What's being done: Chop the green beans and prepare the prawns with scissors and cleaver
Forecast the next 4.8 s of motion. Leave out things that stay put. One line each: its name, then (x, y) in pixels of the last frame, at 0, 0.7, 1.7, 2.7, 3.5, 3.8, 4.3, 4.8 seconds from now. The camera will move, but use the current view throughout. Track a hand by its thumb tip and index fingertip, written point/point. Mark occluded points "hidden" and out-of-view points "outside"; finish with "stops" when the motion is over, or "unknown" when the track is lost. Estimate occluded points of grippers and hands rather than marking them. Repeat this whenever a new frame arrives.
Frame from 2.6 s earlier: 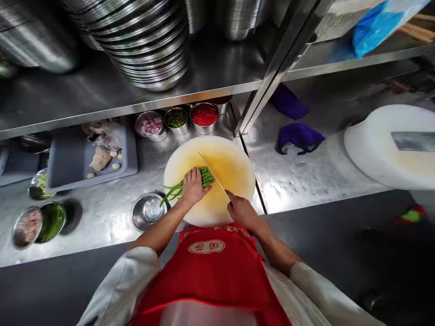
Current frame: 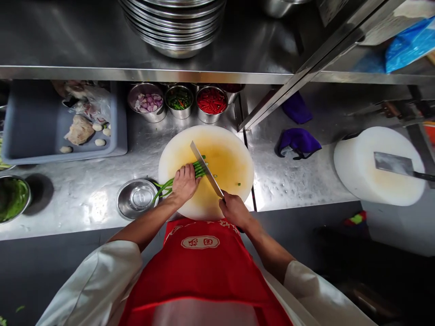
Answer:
steel cleaver with black handle: (208, 171) (203, 167) (198, 169) (199, 169) (198, 170) (204, 171) (205, 183) (197, 175)
bunch of green beans: (185, 177) (187, 177) (186, 177) (187, 176) (187, 176) (187, 176) (194, 173) (193, 171)
left hand: (200, 178)/(193, 163) (201, 178)/(192, 162) (196, 180)/(189, 168) (195, 183)/(189, 170) (195, 182)/(188, 169) (195, 184)/(191, 171) (194, 187)/(195, 182) (193, 185)/(193, 182)
right hand: (220, 200)/(217, 194) (216, 191)/(215, 189) (214, 194)/(213, 189) (216, 194)/(216, 194) (214, 194)/(213, 193) (218, 198)/(216, 196) (226, 210)/(222, 209) (214, 198)/(212, 194)

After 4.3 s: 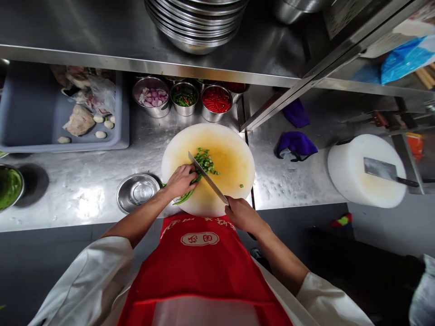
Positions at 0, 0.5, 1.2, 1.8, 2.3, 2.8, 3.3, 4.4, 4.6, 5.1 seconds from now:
steel cleaver with black handle: (209, 179) (200, 172) (201, 177) (204, 183) (198, 177) (202, 185) (198, 179) (195, 184) (197, 188) (194, 182)
left hand: (196, 183)/(197, 179) (196, 182)/(196, 178) (195, 183)/(195, 178) (194, 187)/(192, 183) (193, 185)/(192, 181) (192, 187)/(191, 184) (191, 187)/(189, 184) (187, 191)/(187, 186) stops
right hand: (228, 207)/(224, 205) (216, 195)/(214, 191) (221, 203)/(217, 198) (227, 210)/(221, 208) (216, 200)/(213, 197) (225, 211)/(220, 208) (217, 203)/(214, 199) (219, 209)/(214, 204) (223, 212)/(217, 209) (214, 204)/(211, 201)

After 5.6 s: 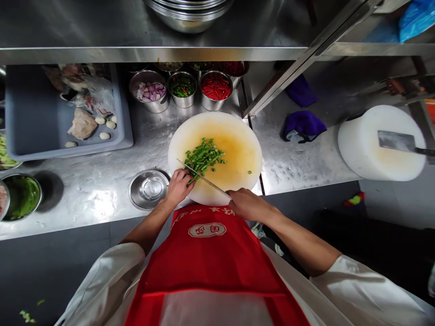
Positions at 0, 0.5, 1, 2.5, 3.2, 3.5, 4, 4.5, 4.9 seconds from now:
steel cleaver with black handle: (205, 179) (202, 176) (200, 179) (194, 177) (195, 180) (192, 177) (199, 178) stops
left hand: (195, 181)/(194, 180) (194, 184)/(192, 182) (193, 182)/(193, 181) (190, 181)/(190, 180) (188, 182)/(188, 182) (186, 184)/(186, 182) (187, 183)/(186, 180) (183, 177)/(184, 177) (185, 181)/(183, 177)
right hand: (233, 201)/(228, 201) (227, 199)/(222, 196) (226, 199)/(223, 198) (213, 194)/(214, 195) (220, 200)/(220, 201) (214, 194)/(215, 195) (223, 196)/(225, 198) (225, 197)/(226, 201) (224, 198)/(227, 202)

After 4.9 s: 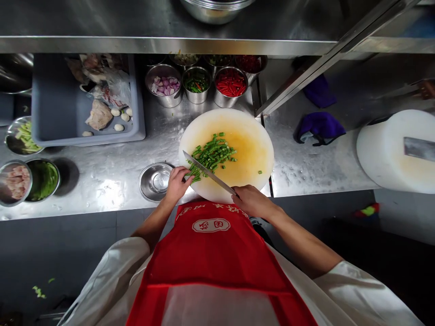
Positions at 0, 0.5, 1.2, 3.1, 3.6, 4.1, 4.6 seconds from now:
steel cleaver with black handle: (210, 174) (216, 179) (215, 183) (161, 164) (273, 180) (236, 157) (235, 183)
bunch of green beans: (211, 156) (212, 153) (215, 153) (215, 153) (215, 153) (216, 149) (219, 152)
left hand: (193, 176)/(191, 172) (191, 180)/(190, 176) (195, 174)/(189, 165) (58, 143)/(66, 139) (215, 192)/(222, 179) (223, 164)/(224, 156) (214, 172)/(215, 152)
right hand: (233, 195)/(235, 199) (237, 202)/(236, 207) (232, 204)/(237, 208) (139, 211)/(148, 187) (243, 196)/(248, 188) (223, 190)/(227, 175) (233, 209)/(232, 209)

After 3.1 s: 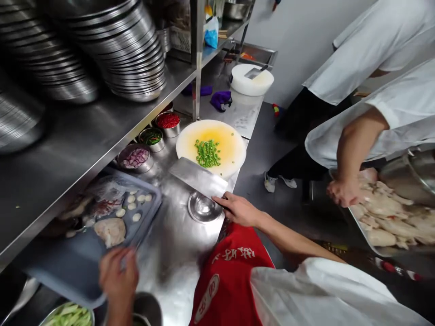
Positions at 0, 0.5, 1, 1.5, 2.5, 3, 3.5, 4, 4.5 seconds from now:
steel cleaver with black handle: (200, 179) (241, 130) (218, 140) (233, 152) (232, 167) (236, 205) (224, 212) (225, 210) (243, 156)
bunch of green beans: (207, 153) (207, 153) (205, 150) (207, 152) (214, 151) (211, 193) (199, 201) (196, 200) (202, 200)
left hand: (138, 243)/(137, 238) (233, 166)/(227, 157) (217, 151)/(213, 149) (219, 162)/(206, 154) (227, 157)/(218, 153) (222, 193)/(212, 191) (205, 199)/(200, 196) (203, 193)/(201, 191) (195, 182)/(194, 182)
right hand: (226, 212)/(211, 198) (243, 150)/(240, 146) (235, 157)/(226, 152) (249, 160)/(248, 162) (246, 179)/(245, 179) (251, 214)/(252, 215) (237, 215)/(238, 213) (243, 212)/(240, 210) (262, 168)/(264, 171)

